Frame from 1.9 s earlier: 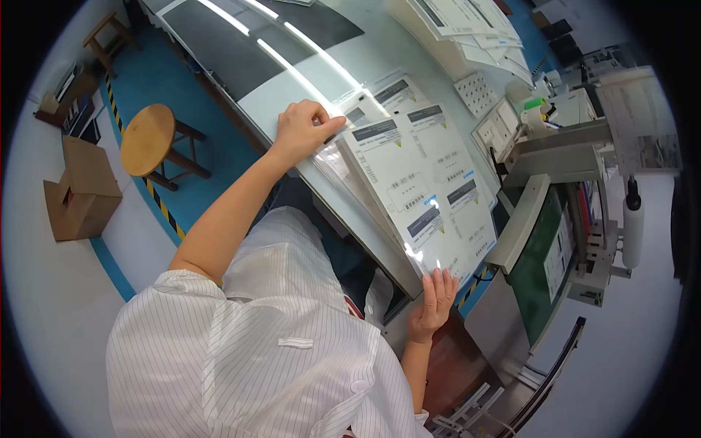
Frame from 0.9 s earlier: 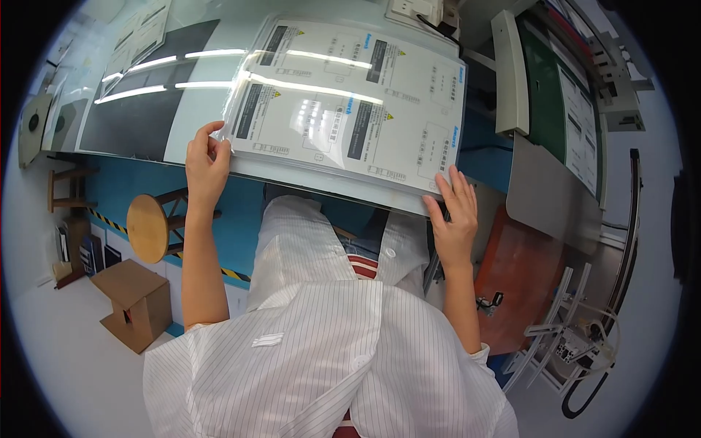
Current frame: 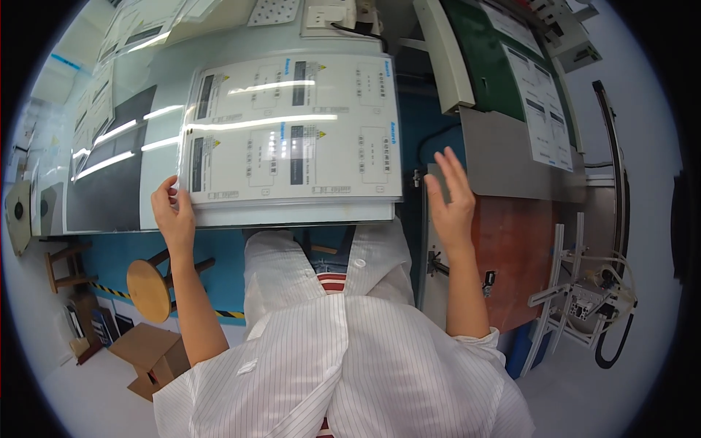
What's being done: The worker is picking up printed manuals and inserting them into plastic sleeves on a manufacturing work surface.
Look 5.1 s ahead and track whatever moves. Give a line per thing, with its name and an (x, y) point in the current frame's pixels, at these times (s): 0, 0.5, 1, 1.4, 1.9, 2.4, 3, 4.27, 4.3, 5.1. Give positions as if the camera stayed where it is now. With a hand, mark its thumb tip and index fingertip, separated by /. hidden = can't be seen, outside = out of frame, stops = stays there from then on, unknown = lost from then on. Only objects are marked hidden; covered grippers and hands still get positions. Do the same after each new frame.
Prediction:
glossy printed label sheet: (541, 107) (550, 138) (535, 158) (512, 123) (266, 134) (276, 139) (286, 135) stops
glossy printed label sheet: (510, 24) (510, 24) (510, 24) (510, 24) (510, 24) (510, 24) (510, 24) (541, 134) (539, 135) (531, 158)
left hand: (181, 190)/(175, 177) (168, 183)/(163, 174) (169, 189)/(164, 178) (176, 179)/(170, 169) (183, 172)/(190, 172) (182, 185)/(181, 190) (184, 188)/(179, 188) (168, 194)/(163, 182) (166, 195)/(162, 184) (178, 185)/(176, 175)
right hand: (426, 179)/(434, 157) (520, 152)/(541, 154) (491, 209)/(513, 184) (505, 181)/(507, 158) (362, 192)/(336, 184) (385, 194)/(370, 174) (374, 202)/(379, 165) (509, 150)/(531, 146) (512, 151)/(533, 148) (505, 195)/(506, 173)

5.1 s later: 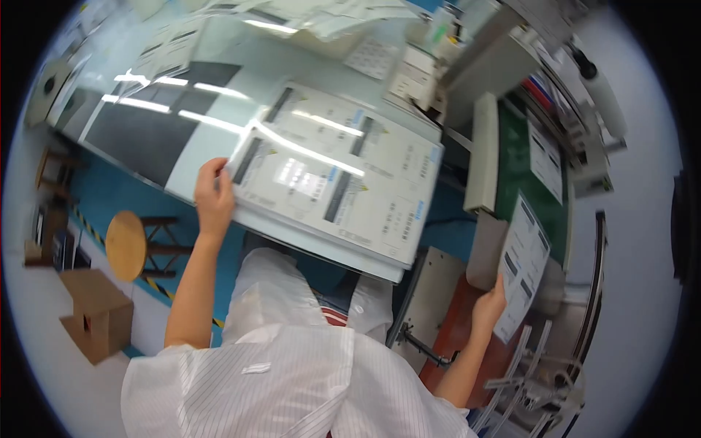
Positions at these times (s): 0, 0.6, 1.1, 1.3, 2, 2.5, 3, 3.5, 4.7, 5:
glossy printed label sheet: (522, 266) (329, 184) (335, 174) (335, 175) (337, 173) (340, 171) (340, 171) (340, 171) hidden hidden
glossy printed label sheet: (545, 161) (545, 161) (545, 161) (545, 161) (545, 161) (545, 161) (549, 228) (542, 252) (356, 165) (339, 168)
left hand: (224, 171)/(226, 161) (234, 156)/(243, 163) (235, 166)/(232, 166) (233, 167)/(230, 167) (225, 168)/(221, 160) (221, 167)/(218, 155) (209, 165)/(209, 157) (210, 165)/(210, 156) (225, 150)/(248, 160) (240, 158)/(240, 168)
right hand: (490, 291)/(498, 273) (377, 273)/(358, 260) (395, 258)/(395, 238) (393, 259)/(394, 238) (387, 264)/(422, 239) (488, 249)/(505, 240) (516, 245)/(530, 247) (514, 247)/(527, 254) (389, 253)/(374, 235) (383, 254)/(365, 240)

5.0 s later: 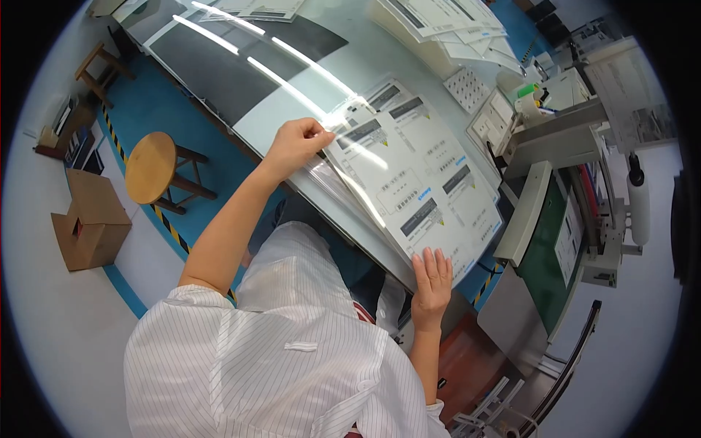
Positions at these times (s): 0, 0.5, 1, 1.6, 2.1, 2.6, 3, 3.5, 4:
glossy printed label sheet: (568, 241) (568, 241) (568, 241) (568, 241) (568, 241) (540, 311) (528, 321) (519, 325) (507, 213)
left hand: (331, 135)/(325, 143) (311, 150)/(303, 154) (307, 146)/(299, 149) (304, 147)/(299, 142) (304, 122)/(303, 114) (301, 119)/(299, 114) (303, 120)/(303, 116) (311, 127)/(312, 120) (325, 128)/(330, 124)
right hand: (424, 274)/(416, 256) (418, 271)/(434, 247) (415, 281)/(461, 266) (417, 277)/(457, 266) (499, 299)/(514, 304) (522, 304)/(531, 313) (500, 310)/(510, 315) (470, 328)/(495, 320) (483, 300)/(489, 279)

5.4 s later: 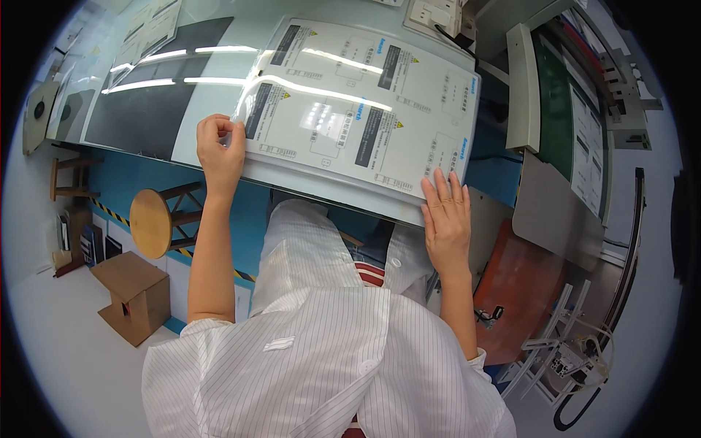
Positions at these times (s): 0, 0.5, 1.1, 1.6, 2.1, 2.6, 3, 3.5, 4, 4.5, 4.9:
glossy printed label sheet: (586, 148) (586, 148) (586, 148) (586, 148) (590, 206) (586, 159) (318, 113) (342, 115) (358, 115) (363, 114) (364, 112)
left hand: (241, 124)/(234, 128) (238, 124)/(232, 129) (234, 123)/(230, 126) (236, 119)/(232, 120) (227, 123)/(224, 123) (237, 122)/(232, 110) (206, 102)/(252, 109) (242, 109)/(240, 112) (243, 109)/(237, 109) stops
right hand: (428, 205)/(425, 180) (426, 205)/(424, 183) (404, 213)/(396, 194) (515, 211)/(518, 197) (546, 250)/(564, 236) (570, 228)/(576, 212) (438, 220)/(424, 203) (439, 206)/(429, 183) (428, 211)/(435, 185) (421, 210)/(446, 180) (424, 210)/(452, 179)

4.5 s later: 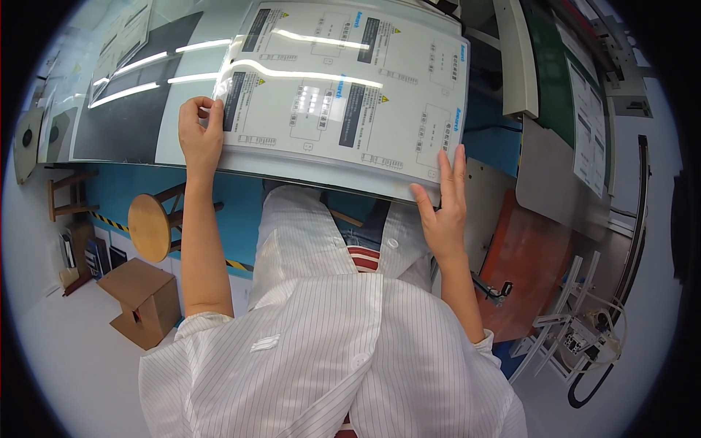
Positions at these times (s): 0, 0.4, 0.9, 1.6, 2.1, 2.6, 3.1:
glossy printed label sheet: (587, 129) (587, 129) (600, 155) (574, 178) (550, 104) (287, 99) (312, 91)
left hand: (218, 101)/(213, 102) (218, 102)/(211, 98) (206, 107)/(205, 101) (209, 108)/(207, 101) (214, 103)/(210, 97) (228, 97)/(230, 101) (219, 115)/(212, 105)
right hand: (416, 185)/(440, 151) (420, 185)/(447, 150) (555, 167)/(575, 172) (524, 206)/(549, 196) (538, 195)/(543, 168) (433, 180)/(404, 163) (414, 177)/(397, 151)

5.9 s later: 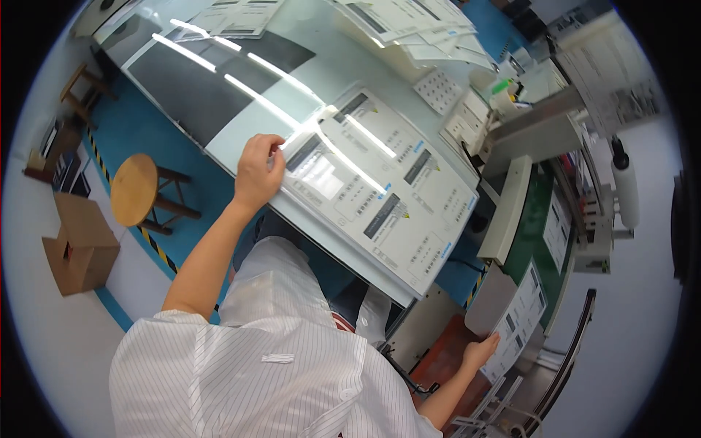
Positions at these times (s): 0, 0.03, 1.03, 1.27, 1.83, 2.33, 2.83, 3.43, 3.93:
glossy printed label sheet: (515, 321) (515, 321) (366, 199) (375, 186) stops
glossy printed label sheet: (556, 232) (556, 232) (556, 232) (556, 232) (556, 232) (556, 232) (556, 232) (531, 316) (532, 316)
left hand: (277, 150)/(279, 142) (279, 150)/(281, 142) (290, 150)/(293, 151) (288, 140)/(285, 142) (286, 141)/(283, 141) (283, 139)/(279, 136) (283, 141)/(280, 134) stops
right hand: (480, 344)/(499, 330) (482, 345)/(500, 331) (413, 288)/(403, 267) (403, 285)/(419, 266) (397, 288)/(430, 268) (397, 286)/(431, 268) (381, 275)/(386, 261) (488, 336)/(511, 331) (501, 348)/(508, 340)

